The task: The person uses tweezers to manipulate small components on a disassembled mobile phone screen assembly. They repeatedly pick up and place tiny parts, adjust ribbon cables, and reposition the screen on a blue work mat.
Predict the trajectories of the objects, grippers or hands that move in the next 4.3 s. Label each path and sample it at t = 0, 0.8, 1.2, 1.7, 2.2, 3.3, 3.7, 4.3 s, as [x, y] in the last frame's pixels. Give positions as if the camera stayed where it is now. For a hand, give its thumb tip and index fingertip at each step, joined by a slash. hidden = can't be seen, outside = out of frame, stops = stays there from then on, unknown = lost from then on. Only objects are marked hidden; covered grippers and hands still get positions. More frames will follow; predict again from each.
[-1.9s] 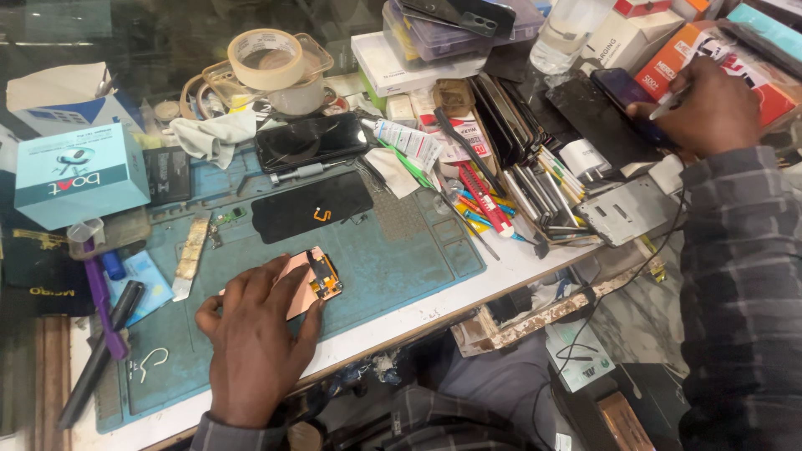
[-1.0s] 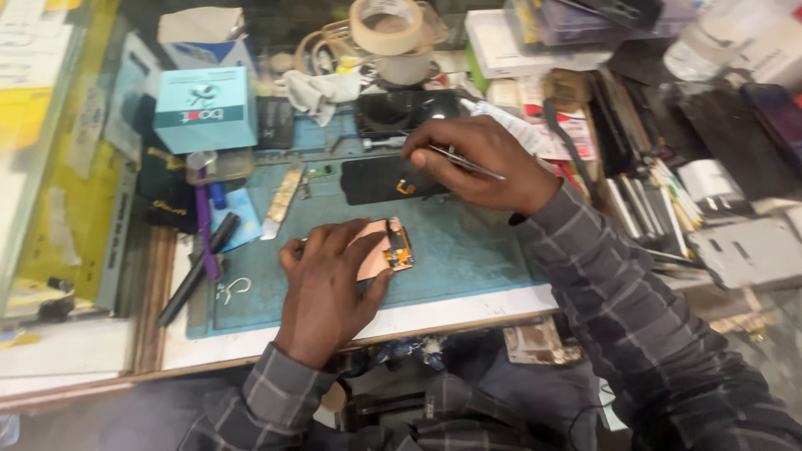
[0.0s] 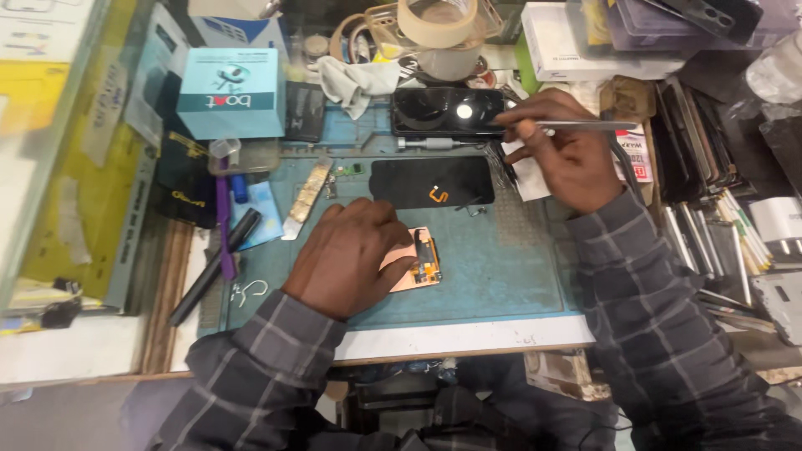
metal tweezers: [570, 125] [522, 139] [519, 141] [520, 140] [515, 144] [507, 149] [512, 151] [484, 171]
left hand: [413, 264]/[404, 248] [411, 266]/[409, 235] [412, 266]/[410, 234] [410, 266]/[410, 233] [410, 266]/[410, 233] [410, 266]/[410, 235] [410, 267]/[407, 235] [414, 275]/[422, 227]
right hand: [521, 125]/[505, 121] [502, 164]/[501, 162] [500, 165]/[501, 164] [499, 164]/[499, 163] [494, 169]/[494, 166] [486, 177]/[486, 171] [482, 180]/[485, 175] [459, 211]/[454, 199]

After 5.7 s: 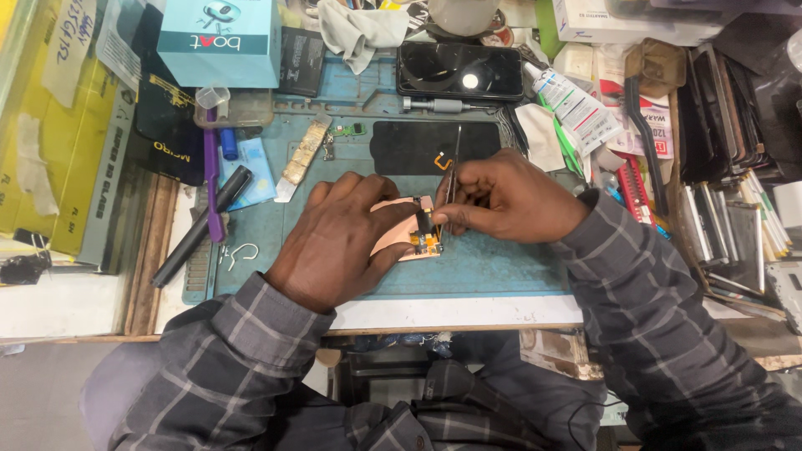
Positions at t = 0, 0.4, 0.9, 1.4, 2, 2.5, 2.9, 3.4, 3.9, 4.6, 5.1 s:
metal tweezers: [450, 182] [451, 180] [454, 180] [448, 247] [456, 202] [461, 175] [446, 185] [433, 191] [432, 186] [439, 197] [465, 190]
left hand: [408, 258]/[415, 208] [407, 258]/[415, 209] [409, 254]/[414, 209] [405, 256]/[413, 210] [401, 244]/[413, 209] [410, 262]/[408, 227] [413, 267]/[409, 237] [413, 269]/[404, 230] [412, 269]/[405, 224] [404, 265]/[398, 222] [407, 264]/[398, 221]
right hand: [439, 219]/[441, 212] [440, 215]/[440, 214] [440, 213]/[441, 214] [465, 247]/[430, 247] [456, 212]/[438, 208] [453, 184]/[456, 182] [447, 197]/[430, 179] [432, 204]/[431, 196] [436, 200]/[426, 188] [446, 205]/[431, 198] [457, 214]/[453, 188]

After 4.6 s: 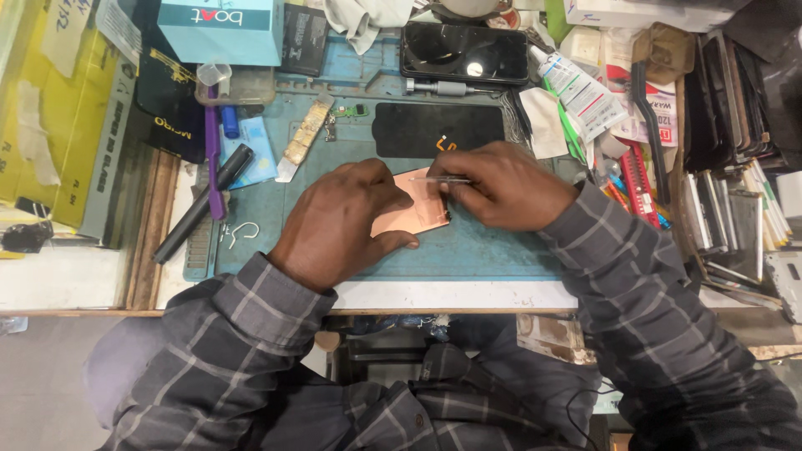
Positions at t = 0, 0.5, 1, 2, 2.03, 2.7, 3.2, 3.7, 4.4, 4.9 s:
metal tweezers: [445, 179] [471, 173] [477, 166] [461, 151] [460, 151] [461, 153] [464, 154] [466, 174] [493, 121] [508, 119]
left hand: [409, 247]/[403, 204] [411, 246]/[403, 203] [416, 251]/[412, 209] [413, 251]/[412, 205] [413, 252]/[411, 206] [422, 260]/[418, 202] [458, 286]/[442, 198] [454, 287]/[444, 200] stops
right hand: [451, 188]/[437, 181] [463, 198]/[459, 171] [453, 194]/[471, 177] [456, 192]/[456, 172] [456, 192]/[456, 171] [454, 184]/[452, 166] [458, 177]/[459, 162] [461, 212]/[487, 193] [489, 116]/[483, 140] [487, 118]/[480, 143]

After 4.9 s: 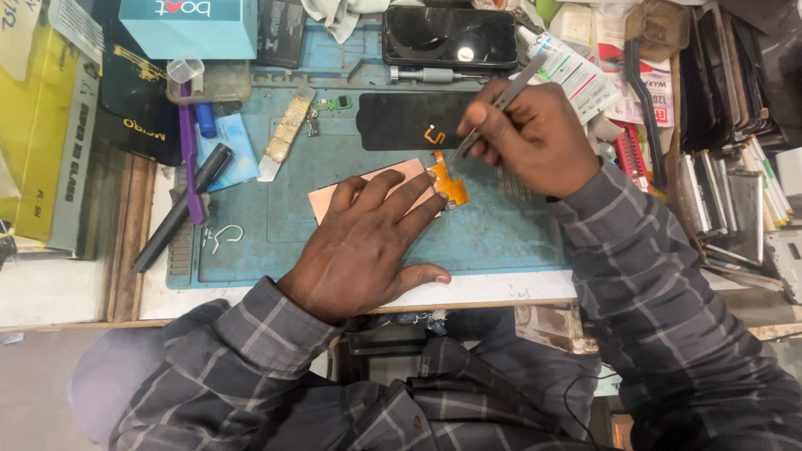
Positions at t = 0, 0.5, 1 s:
metal tweezers: [499, 108] [479, 131] [480, 134]
right hand: [477, 107]/[470, 133] [454, 141]/[454, 154] [452, 147]/[449, 156]

